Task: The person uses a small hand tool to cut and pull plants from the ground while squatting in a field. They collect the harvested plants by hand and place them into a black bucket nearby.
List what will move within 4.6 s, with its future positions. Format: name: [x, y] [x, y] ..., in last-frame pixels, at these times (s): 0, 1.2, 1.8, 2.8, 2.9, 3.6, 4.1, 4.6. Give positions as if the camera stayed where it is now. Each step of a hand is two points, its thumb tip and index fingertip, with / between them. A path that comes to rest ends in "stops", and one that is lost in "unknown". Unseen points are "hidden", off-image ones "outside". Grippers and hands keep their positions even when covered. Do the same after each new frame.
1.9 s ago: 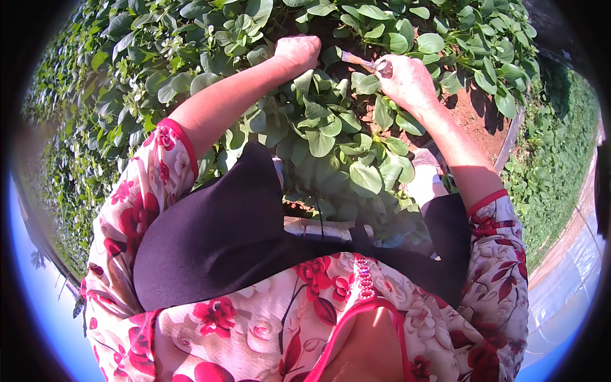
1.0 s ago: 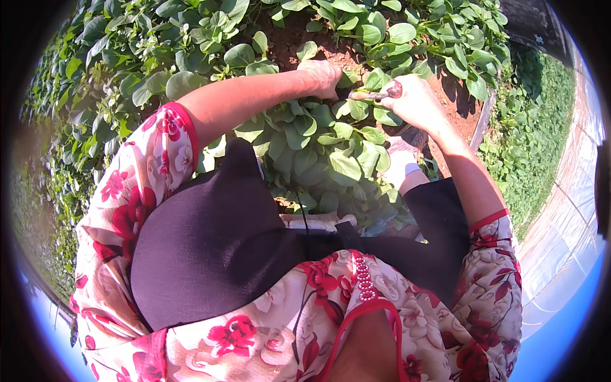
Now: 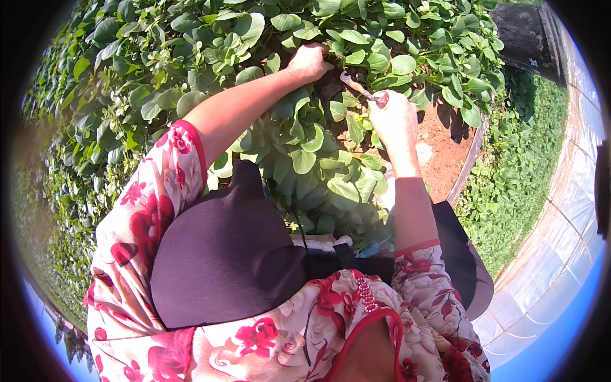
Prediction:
small metal hand weeding tool: [363, 91] [309, 83] [320, 103] [320, 101] [320, 96] [319, 96] [300, 103] [309, 98]
bunch of weeds with roots: hidden [275, 35] [278, 93] [241, 110] [240, 111] [247, 117] [245, 114] [273, 99]
left hand: [327, 71]/[322, 59] [277, 33]/[281, 42] [265, 101]/[264, 100] [277, 120]/[287, 104] [278, 123]/[290, 104] [270, 138]/[274, 129] [272, 139]/[270, 132] [284, 111]/[270, 116]
right hand: [374, 99]/[378, 102] [333, 99]/[332, 94] [341, 115]/[341, 113] [352, 110]/[351, 105] [351, 108]/[349, 102] [356, 103]/[343, 98] [321, 104]/[317, 103] [343, 112]/[331, 102]

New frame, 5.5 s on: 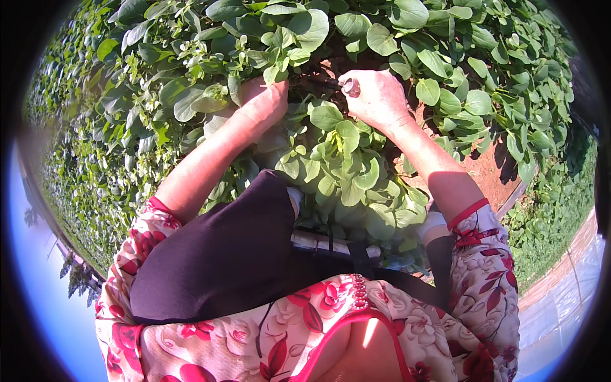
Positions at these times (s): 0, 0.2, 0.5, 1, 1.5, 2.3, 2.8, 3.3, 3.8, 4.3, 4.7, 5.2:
small metal hand weeding tool: [336, 86] [330, 85] [350, 92] [334, 106] [325, 103] [348, 87] [329, 83] [341, 91] [398, 41] [404, 50] [415, 56] [336, 88]
bunch of weeds with roots: [275, 76] [274, 73] [274, 76] [277, 78] [288, 92] [281, 71] [282, 72] [289, 83] [321, 25] [338, 23] [331, 42] [295, 99]
left hand: [283, 105]/[284, 100] [274, 100]/[274, 92] [282, 101]/[275, 94] [301, 102]/[286, 94] [288, 109]/[280, 108] [268, 90]/[266, 88] [264, 83]/[263, 82] [271, 92]/[267, 94] [338, 74]/[339, 63] [340, 35]/[339, 28] [337, 79]/[334, 76] [271, 112]/[275, 104]
right hand: [352, 89]/[350, 87] [344, 93]/[344, 96] [378, 108]/[366, 99] [347, 118]/[345, 115] [345, 125]/[336, 111] [368, 112]/[363, 101] [343, 102]/[344, 98] [360, 116]/[357, 102] [416, 74]/[415, 57] [424, 77]/[423, 63] [432, 76]/[428, 65] [362, 111]/[350, 93]

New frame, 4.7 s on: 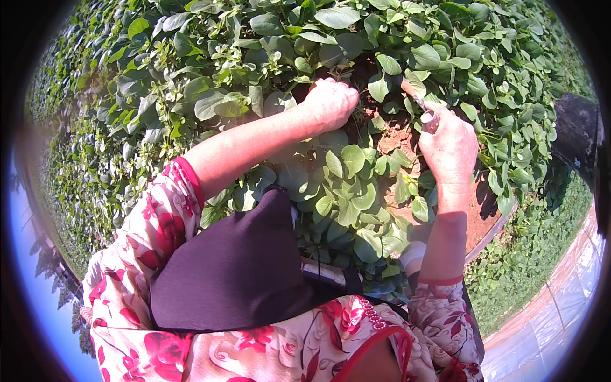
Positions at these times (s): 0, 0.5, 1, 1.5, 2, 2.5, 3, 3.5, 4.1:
small metal hand weeding tool: [416, 97] [346, 118] [333, 83] [328, 107] [324, 105] [303, 105] [281, 89] [309, 63] [291, 66]
bunch of weeds with roots: [342, 76] [308, 123] [310, 86] [257, 73] [259, 73] [271, 41] [263, 55] [274, 59] [285, 36]
left hand: [342, 111]/[339, 108] [283, 131]/[288, 125] [286, 104]/[288, 98] [260, 102]/[255, 102] [258, 93]/[257, 91] [266, 65]/[261, 67] [252, 69]/[249, 67] [258, 67]/[253, 69] [269, 42]/[281, 24]
right hand: [429, 115]/[427, 106] [366, 141]/[357, 124] [348, 117]/[346, 98] [343, 125]/[337, 110] [328, 110]/[323, 97] [308, 107]/[311, 107] [289, 90]/[291, 84] [320, 87]/[320, 71] [293, 86]/[294, 72]

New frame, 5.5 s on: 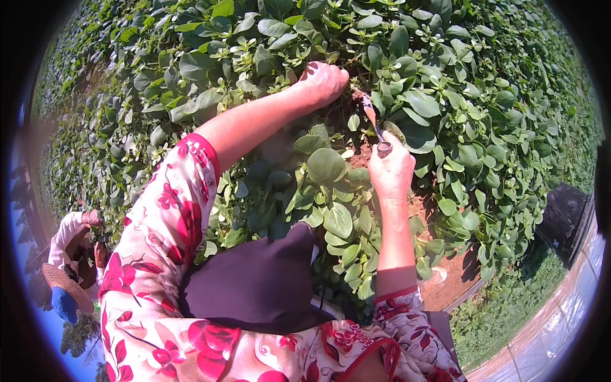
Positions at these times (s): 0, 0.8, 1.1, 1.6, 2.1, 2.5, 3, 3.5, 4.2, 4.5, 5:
small metal hand weeding tool: [372, 119] [360, 120] [361, 122] [360, 114] [361, 128] [354, 113] [357, 139] [332, 132] [358, 146] [358, 129] [344, 131]
bunch of weeds with roots: [351, 88] [353, 90] [353, 91] [350, 86] [342, 88] [316, 74] [301, 68] [314, 79] [285, 23] [309, 26] [313, 69]
left hand: [334, 85]/[330, 82] [337, 82]/[333, 80] [336, 83]/[333, 81] [336, 82]/[331, 82] [324, 87]/[319, 86] [298, 80]/[302, 75] [292, 76]/[284, 74] [293, 91]/[290, 90] [289, 26]/[291, 24] [303, 37]/[302, 36] [294, 76]/[290, 74]
right hand: [376, 144]/[381, 133] [354, 142]/[360, 130] [353, 142]/[363, 129] [356, 123]/[361, 112] [361, 150]/[366, 135] [358, 132]/[361, 122] [358, 147]/[358, 142] [334, 137]/[332, 123] [368, 166]/[367, 148] [357, 133]/[359, 121] [341, 132]/[342, 125]

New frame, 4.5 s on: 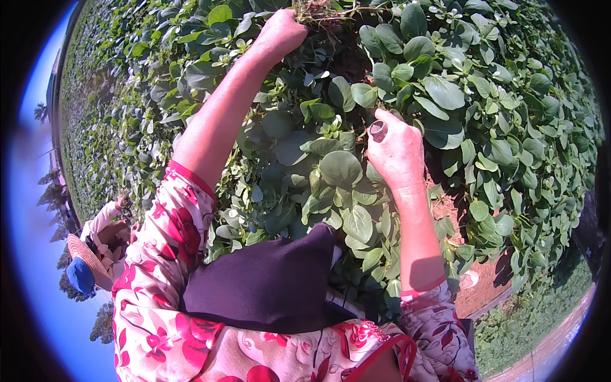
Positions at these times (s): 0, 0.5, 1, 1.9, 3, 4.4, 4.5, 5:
small metal hand weeding tool: [376, 125] [365, 126] [365, 117] [357, 103] [304, 98] [388, 160] [378, 146] [405, 173]
bunch of weeds with roots: [313, 17] [329, 61] [306, 51] [233, 18] [290, 48] [350, 102] [348, 93] [368, 107]
left hand: [309, 30]/[309, 28] [310, 71]/[306, 69] [287, 61]/[286, 52] [213, 30]/[221, 27] [282, 61]/[279, 57] [327, 114]/[325, 106] [331, 109]/[328, 102] [354, 122]/[349, 112]
right hand: [376, 130]/[377, 116] [361, 128]/[362, 120] [363, 126]/[363, 112] [355, 105]/[361, 107] [319, 97]/[316, 91] [390, 162]/[390, 159] [382, 149]/[384, 149] [417, 195]/[415, 179]

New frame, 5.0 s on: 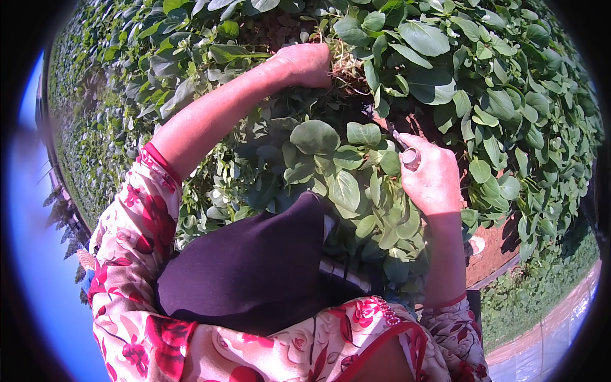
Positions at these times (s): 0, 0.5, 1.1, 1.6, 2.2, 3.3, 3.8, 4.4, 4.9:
small metal hand weeding tool: [391, 132] [389, 124] [362, 123] [343, 135] [340, 117] [346, 130] [328, 115] [329, 105] [351, 88]
bunch of weeds with roots: [344, 65] [343, 52] [315, 32] [318, 52] [311, 41] [320, 62] [312, 68] [307, 62] [301, 42]
left hand: [330, 82]/[325, 73] [328, 63]/[320, 56] [293, 48]/[288, 39] [295, 67]/[284, 60] [289, 59]/[286, 56] [303, 80]/[306, 69] [281, 82]/[278, 80] [280, 76]/[277, 74] [283, 60]/[281, 56]
right hand: [407, 155]/[404, 137] [392, 143]/[395, 129] [368, 128]/[361, 113] [352, 139]/[352, 128] [347, 123]/[345, 115] [354, 143]/[351, 141] [340, 128]/[333, 122] [344, 119]/[339, 113] [354, 103]/[355, 100]

